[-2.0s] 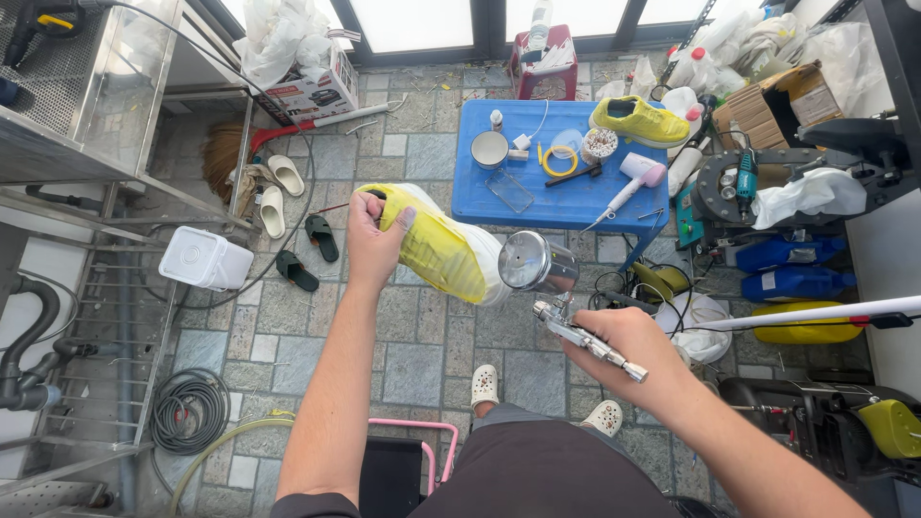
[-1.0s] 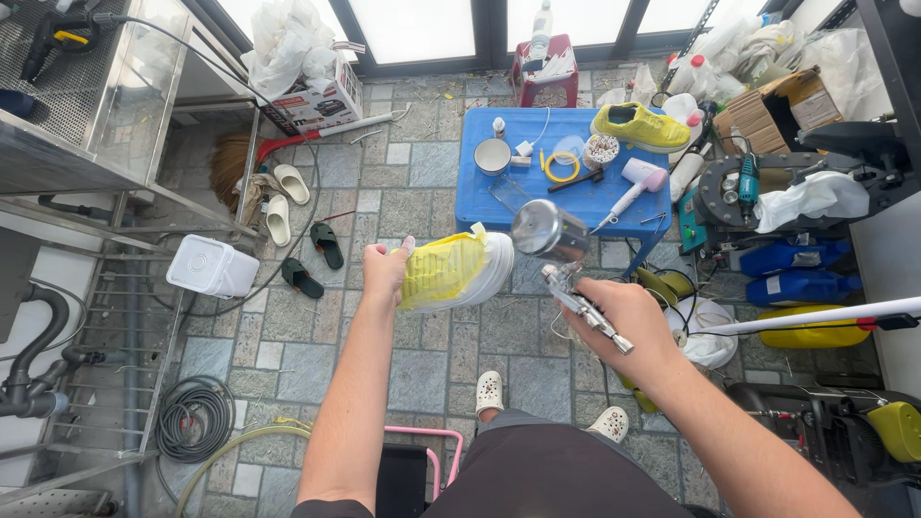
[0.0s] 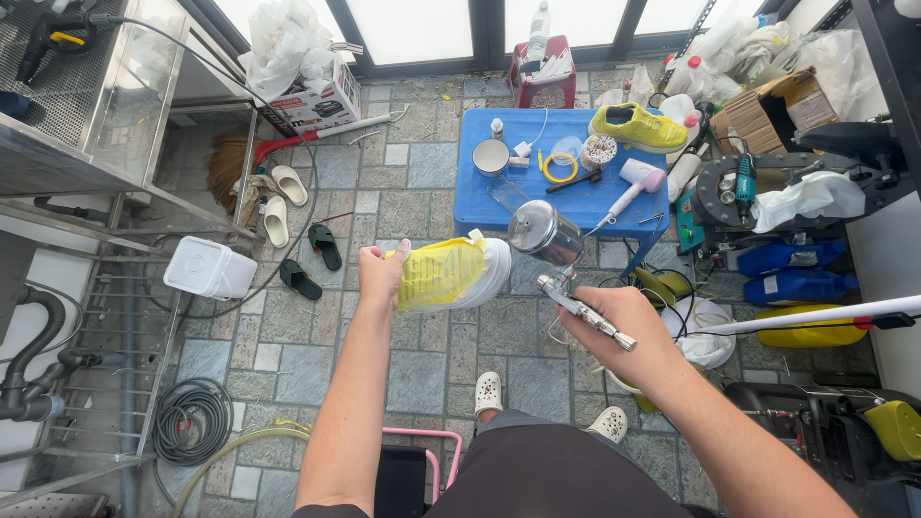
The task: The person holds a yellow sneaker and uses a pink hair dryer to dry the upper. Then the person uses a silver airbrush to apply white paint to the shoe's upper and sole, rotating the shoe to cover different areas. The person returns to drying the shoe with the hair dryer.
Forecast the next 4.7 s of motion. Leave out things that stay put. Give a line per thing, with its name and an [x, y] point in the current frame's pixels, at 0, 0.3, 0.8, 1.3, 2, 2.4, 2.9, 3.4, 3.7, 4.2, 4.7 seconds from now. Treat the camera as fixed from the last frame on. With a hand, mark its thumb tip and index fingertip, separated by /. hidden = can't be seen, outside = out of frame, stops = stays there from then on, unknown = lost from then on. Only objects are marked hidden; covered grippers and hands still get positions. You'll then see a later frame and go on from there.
yellow-masked sneaker with white sole: [449, 273] [448, 271] [447, 268] [448, 277] [439, 255] [444, 256] [451, 257] [465, 271] [468, 269] [464, 262] [468, 260]
silver airbrush spray gun with paint cup: [564, 283] [565, 281] [546, 314] [564, 281] [561, 304] [570, 283] [555, 322] [567, 283] [565, 280] [567, 338] [588, 273]
left hand: [407, 241]/[382, 249] [405, 239]/[381, 249] [405, 237]/[380, 245] [409, 243]/[386, 249] [417, 231]/[390, 221] [422, 235]/[393, 223] [434, 240]/[403, 226] [447, 262]/[416, 239] [450, 259]/[418, 235] [455, 250]/[424, 230] [464, 245]/[431, 232]
right hand: [561, 316]/[566, 313] [559, 311]/[578, 311] [545, 349]/[558, 350] [560, 316]/[568, 316] [569, 336]/[577, 335] [567, 323]/[582, 320] [572, 357]/[593, 363] [572, 314]/[585, 320] [563, 315]/[582, 320] [578, 377]/[603, 382] [566, 311]/[584, 320]

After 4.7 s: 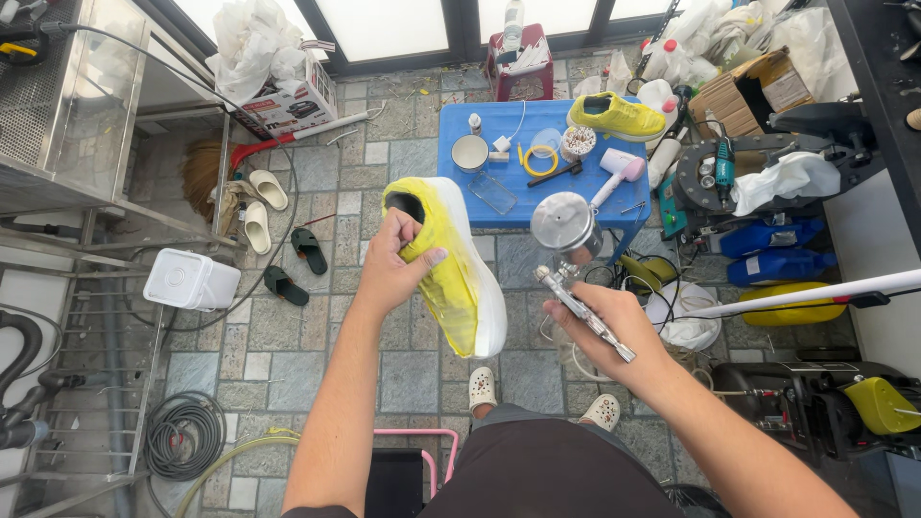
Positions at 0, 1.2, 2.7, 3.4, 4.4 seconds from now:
yellow-masked sneaker with white sole: [449, 265] [479, 262] [473, 264] [468, 262] [451, 257]
silver airbrush spray gun with paint cup: [567, 272] [561, 298] [577, 237] [546, 368] [530, 345]
left hand: [444, 250]/[410, 239] [422, 270]/[445, 259] [411, 272]/[448, 265] [390, 252]/[432, 261] [368, 253]/[409, 267]
right hand: [548, 311]/[566, 319] [543, 328]/[548, 340] [549, 273]/[560, 281] [556, 389]/[565, 385] [534, 373]/[544, 369]

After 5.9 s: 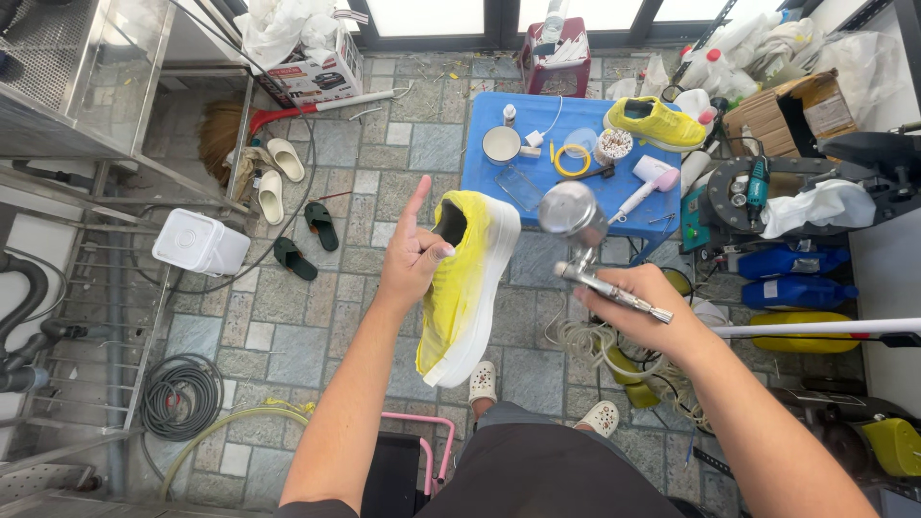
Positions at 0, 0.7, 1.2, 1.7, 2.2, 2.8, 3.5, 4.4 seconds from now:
yellow-masked sneaker with white sole: [466, 285] [490, 279] [503, 285] [506, 298] [515, 292] [486, 305] [467, 275] [526, 265]
silver airbrush spray gun with paint cup: [584, 262] [592, 261] [601, 260] [606, 266] [644, 274] [616, 257] [579, 333] [619, 261]
left hand: [456, 250]/[420, 185] [451, 248]/[414, 199] [455, 257]/[440, 220] [436, 245]/[449, 232] [436, 249]/[460, 238] [467, 247]/[482, 256] [436, 204]/[453, 224] [463, 254]/[492, 264]
right hand: [579, 297]/[593, 306] [533, 306]/[557, 301] [543, 296]/[562, 297] [544, 312]/[566, 304] [561, 292]/[588, 295] [588, 285]/[591, 295] [596, 371]/[616, 377] [605, 276]/[582, 272]

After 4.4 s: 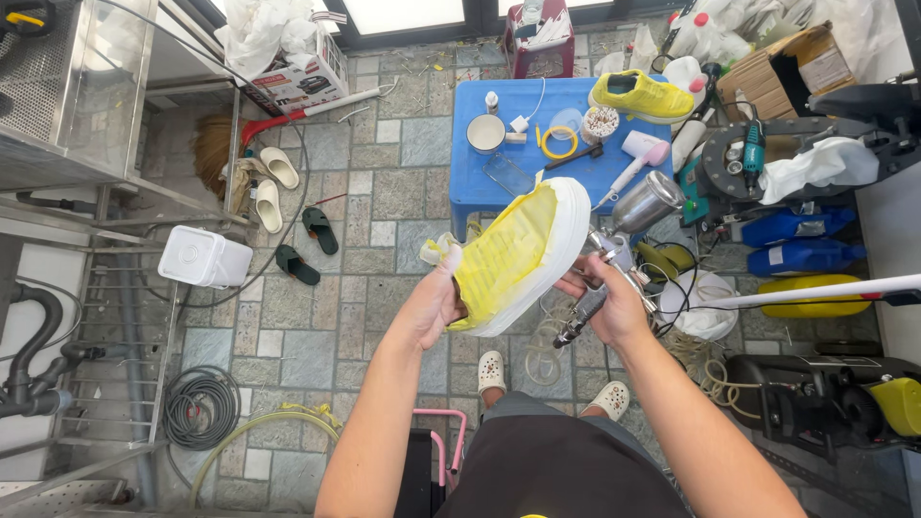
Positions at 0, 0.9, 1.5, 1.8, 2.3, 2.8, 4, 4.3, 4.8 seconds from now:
yellow-masked sneaker with white sole: [518, 256] [476, 232] [465, 224] [461, 232] [471, 235] [471, 229] [470, 224] [466, 222] [476, 227]
silver airbrush spray gun with paint cup: [612, 245] [656, 228] [653, 242] [586, 300] [585, 267] [570, 270] [579, 265] [564, 312] [591, 265]
left hand: [451, 250]/[484, 258] [462, 255]/[455, 243] [426, 229]/[415, 236] [426, 215]/[430, 224] [444, 228]/[437, 237] [445, 227]/[437, 229] [436, 223]/[440, 224] [434, 222]/[436, 223] [440, 233]/[442, 233]
right hand: [599, 261]/[576, 259] [627, 263]/[635, 268] [618, 274]/[623, 294] [584, 342]/[606, 357] [571, 304]/[581, 324] [554, 308]/[567, 324] [561, 302]/[570, 313] [559, 352]/[576, 367] [575, 302]/[576, 312]

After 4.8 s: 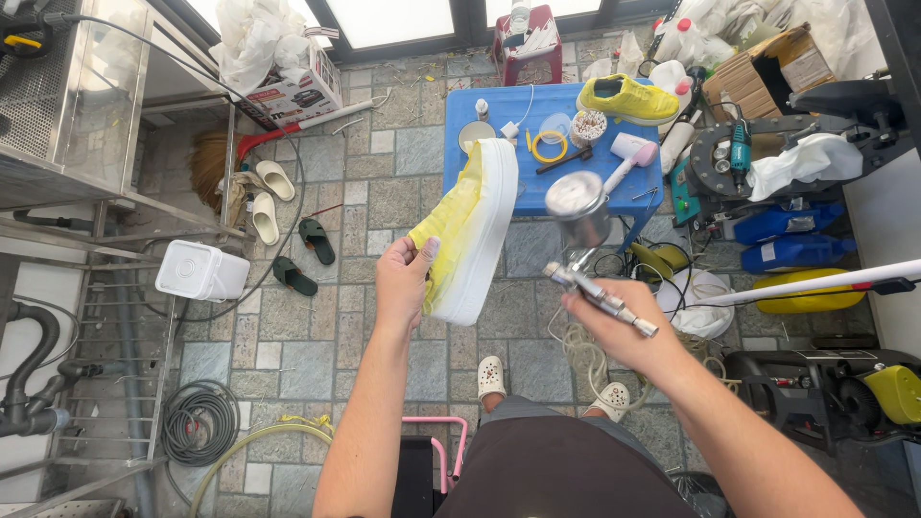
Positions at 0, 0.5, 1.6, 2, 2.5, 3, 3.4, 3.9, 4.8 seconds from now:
yellow-masked sneaker with white sole: [469, 232] [476, 241] [480, 253] [481, 255] [476, 259] [475, 264] [466, 256] [469, 249] [453, 230]
silver airbrush spray gun with paint cup: [581, 263] [610, 237] [630, 233] [606, 259] [612, 255] [614, 253] [588, 296] [619, 252] [550, 314]
left hand: [434, 238]/[436, 238] [430, 245]/[435, 245] [440, 259]/[440, 253] [442, 267]/[436, 260] [435, 281]/[427, 270] [433, 290]/[425, 276] [435, 265]/[428, 259] [437, 252]/[434, 246] [426, 226]/[439, 234]
right hand: [567, 300]/[569, 310] [586, 270]/[591, 279] [608, 270]/[616, 283] [592, 293]/[608, 314] [602, 294]/[620, 316] [600, 290]/[613, 307] [579, 336]/[594, 351] [592, 284]/[598, 296] [553, 347]/[564, 339]

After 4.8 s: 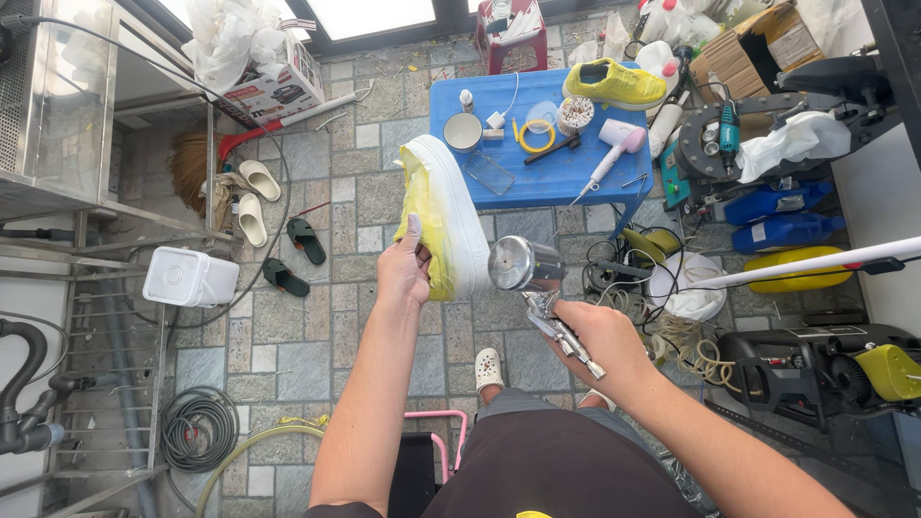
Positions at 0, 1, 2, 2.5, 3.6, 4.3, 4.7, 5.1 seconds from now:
yellow-masked sneaker with white sole: [439, 220] [437, 219] [494, 266] [505, 261] [511, 248] [494, 248] [477, 255] [470, 252]
silver airbrush spray gun with paint cup: [540, 302] [534, 320] [715, 242] [709, 259] [697, 261] [687, 241] [645, 242] [616, 251]
left hand: [412, 218]/[425, 225] [408, 215]/[422, 221] [448, 252]/[458, 253] [463, 234]/[468, 246] [469, 230]/[476, 244] [443, 257]/[452, 237] [420, 250]/[431, 247] [421, 255]/[430, 246]
right hand: [544, 335]/[555, 326] [542, 351]/[558, 350] [649, 248]/[632, 242] [655, 257]/[631, 253] [638, 269]/[621, 263] [639, 269]/[633, 270] [621, 273]/[634, 279] [605, 288]/[620, 300]

